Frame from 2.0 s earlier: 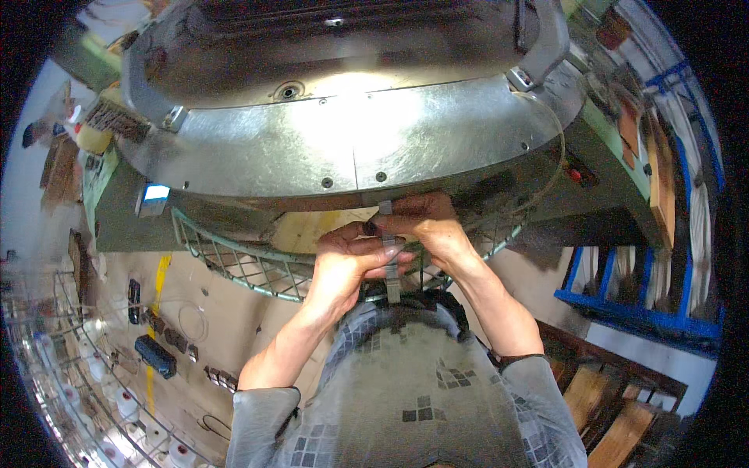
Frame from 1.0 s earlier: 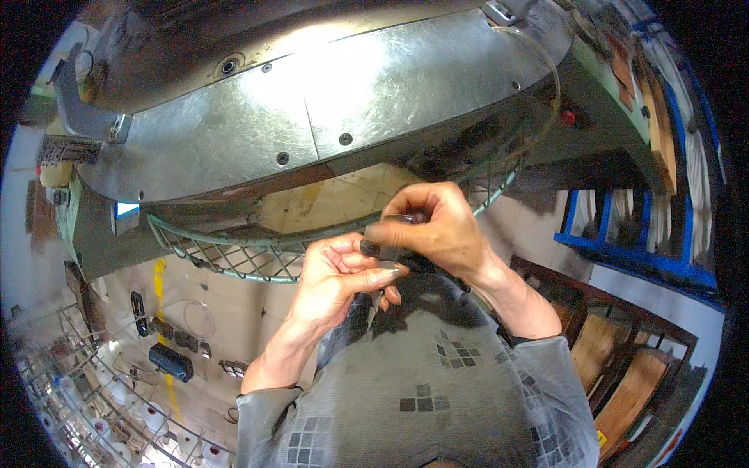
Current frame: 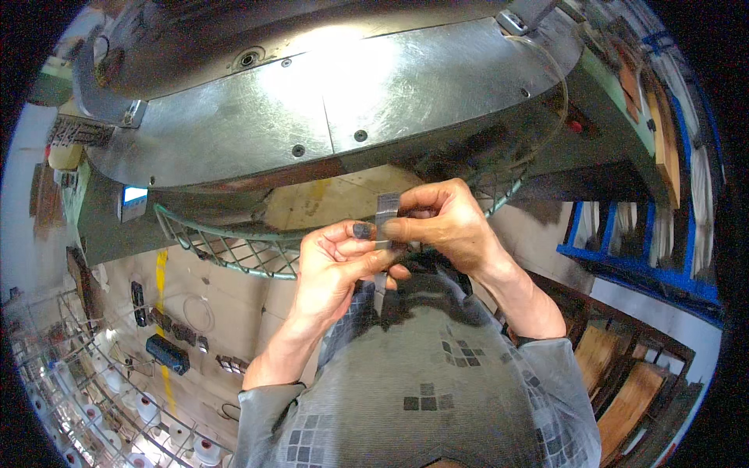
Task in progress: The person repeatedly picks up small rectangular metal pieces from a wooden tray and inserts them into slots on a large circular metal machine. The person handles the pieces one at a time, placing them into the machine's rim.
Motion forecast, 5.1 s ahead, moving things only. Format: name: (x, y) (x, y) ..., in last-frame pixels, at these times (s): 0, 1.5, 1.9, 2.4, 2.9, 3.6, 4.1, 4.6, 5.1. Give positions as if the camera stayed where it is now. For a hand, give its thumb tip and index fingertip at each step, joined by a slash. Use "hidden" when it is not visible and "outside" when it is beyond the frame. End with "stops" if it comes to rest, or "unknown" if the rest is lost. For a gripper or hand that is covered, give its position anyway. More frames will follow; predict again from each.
bunch of thin flat metal needles: (383, 248) (432, 283) (457, 295) (472, 295) (435, 263) outside outside outside outside
left hand: (385, 251)/(387, 235) (434, 310)/(432, 279) (460, 319)/(458, 290) (473, 310)/(468, 285) (460, 285)/(437, 247) outside outside outside outside
right hand: (383, 220)/(387, 227) (426, 253)/(421, 240) (454, 267)/(445, 254) (504, 254)/(467, 257) (448, 280)/(438, 235) (312, 15)/(314, 18) outside outside outside

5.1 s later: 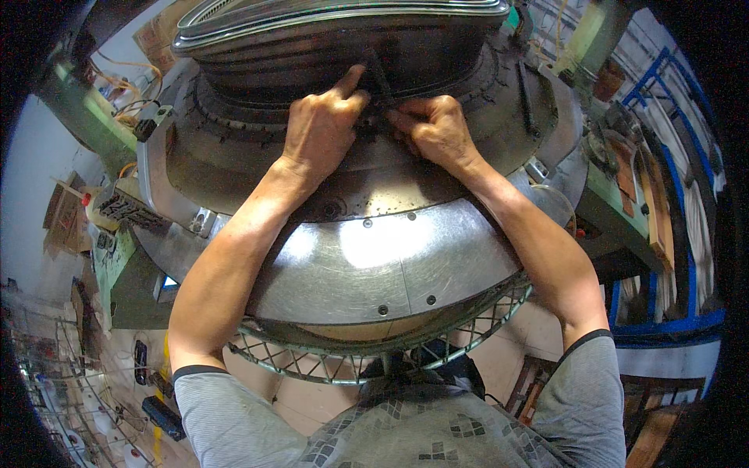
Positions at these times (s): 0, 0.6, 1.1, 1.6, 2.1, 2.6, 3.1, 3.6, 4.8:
bunch of thin flat metal needles: (384, 94) (384, 90) (385, 90) (386, 89) (387, 89) (386, 89) (386, 88) (386, 89) (384, 59)
left hand: (340, 113)/(357, 99) (341, 116)/(360, 98) (341, 110)/(365, 97) (342, 115)/(364, 100) (342, 115)/(364, 103) (346, 108)/(367, 101) (344, 109)/(367, 98) (345, 108)/(369, 90) (321, 85)/(329, 83)
right hand: (404, 123)/(392, 118) (400, 118)/(392, 117) (391, 112)/(393, 122) (401, 119)/(394, 115) (402, 120)/(394, 115) (406, 121)/(397, 116) (405, 119)/(396, 114) (407, 121)/(396, 116) (363, 68)/(371, 71)

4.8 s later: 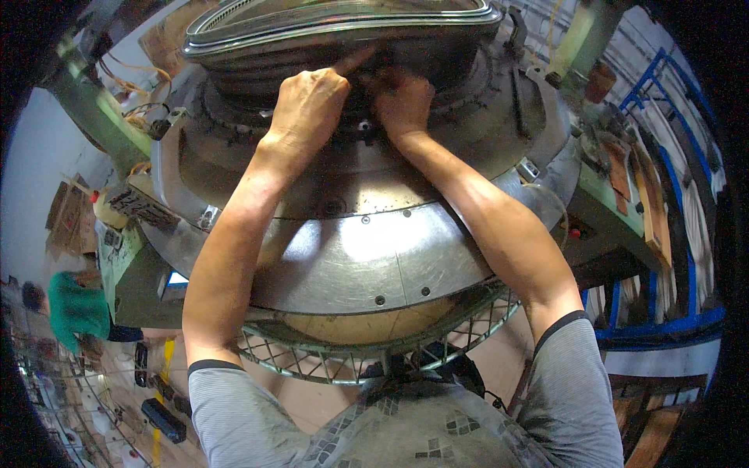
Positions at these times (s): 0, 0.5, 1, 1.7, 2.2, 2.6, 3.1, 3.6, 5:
bunch of thin flat metal needles: (382, 68) (383, 71) (368, 78) (369, 91) (380, 111) (393, 95) (393, 93) (394, 90) (383, 103)
left hand: (323, 92)/(330, 91) (319, 95)/(321, 98) (323, 96)/(331, 93) (370, 85)/(369, 78) (370, 93)/(381, 96) (365, 83)/(363, 75) (358, 107)/(367, 104) (363, 107)/(375, 102) (382, 93)/(380, 81)
right hand: (362, 77)/(369, 79) (353, 85)/(381, 91) (372, 71)/(362, 68) (386, 118)/(382, 108) (388, 135)/(390, 142) (402, 121)/(403, 129) (400, 117)/(404, 126) (401, 117)/(405, 126) (389, 133)/(387, 129)

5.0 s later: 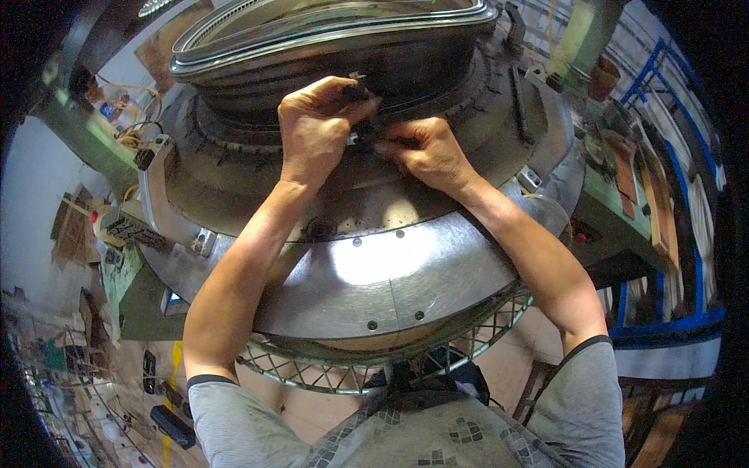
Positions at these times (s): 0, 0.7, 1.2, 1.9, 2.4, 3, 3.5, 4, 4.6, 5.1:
bunch of thin flat metal needles: (372, 115) (382, 113) (384, 97) stops
left hand: (370, 105)/(367, 92) (383, 110)/(383, 97) (349, 106)/(359, 94) (353, 115)/(360, 113) (351, 115)/(362, 112) (344, 127)/(362, 113) (346, 126)/(364, 115) stops
right hand: (381, 147)/(378, 142) (380, 139)/(375, 135) (392, 118)/(387, 121) (397, 118)/(388, 114) (400, 119)/(389, 112) (403, 120)/(392, 112) (405, 120)/(394, 112) (389, 110)/(390, 111) stops

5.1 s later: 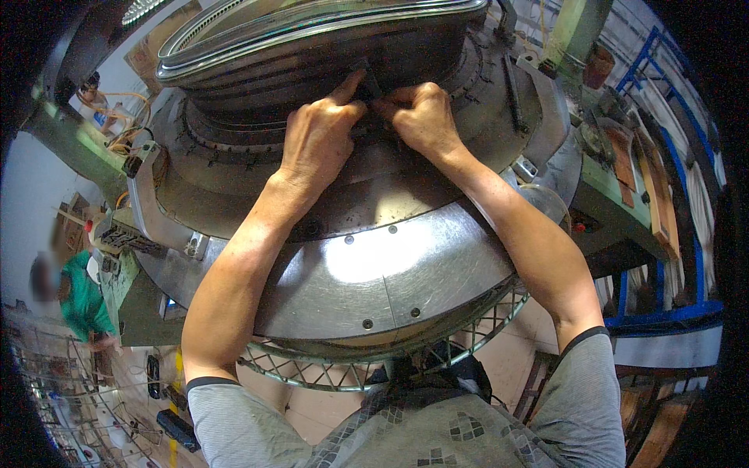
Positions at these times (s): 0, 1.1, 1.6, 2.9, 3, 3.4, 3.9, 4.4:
bunch of thin flat metal needles: (373, 87) (373, 86) (374, 86) (364, 112) (363, 112) (369, 110) (364, 74) (369, 70)
left hand: (336, 125)/(357, 113) (340, 121)/(357, 114) (338, 120)/(357, 112) (320, 117)/(337, 107) (324, 117)/(338, 104) (318, 112)/(337, 99) (301, 89)/(308, 90) (305, 90)/(308, 91)
right hand: (381, 104)/(383, 102) (381, 103)/(384, 103) (384, 104)/(385, 101) (379, 124)/(386, 123) (377, 124)/(386, 124) (383, 125)/(384, 124) (353, 85)/(366, 83) (355, 82)/(381, 75)

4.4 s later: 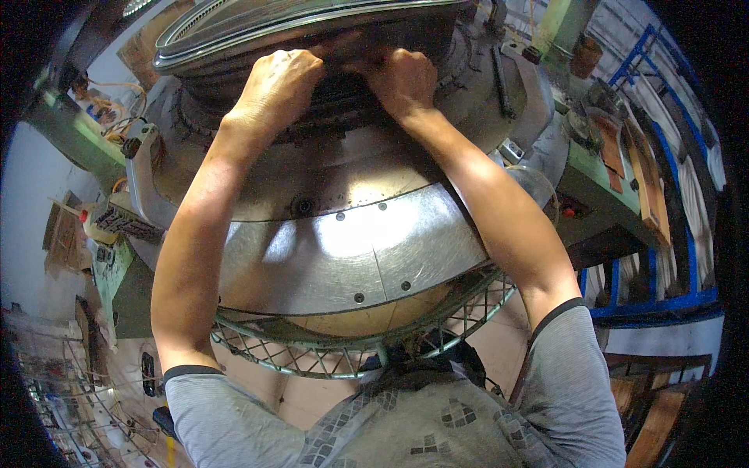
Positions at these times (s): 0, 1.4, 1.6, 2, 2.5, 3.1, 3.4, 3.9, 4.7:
bunch of thin flat metal needles: (360, 58) (360, 67) (359, 59) (355, 71) (360, 71) (351, 68) (339, 71) (353, 71) (384, 79)
left hand: (298, 77)/(302, 78) (310, 84)/(327, 65) (303, 84)/(303, 88) (302, 81)/(307, 79) (307, 80)/(347, 36) (301, 80)/(308, 76) (308, 78)/(314, 73) (348, 62)/(349, 61) (363, 109)/(368, 88)
right hand: (346, 70)/(372, 64) (347, 83)/(371, 78) (351, 73)/(374, 69) (350, 89)/(358, 88) (361, 93)/(368, 89) (359, 61)/(348, 56) (350, 67)/(335, 61) (367, 98)/(369, 92) (397, 106)/(393, 107)

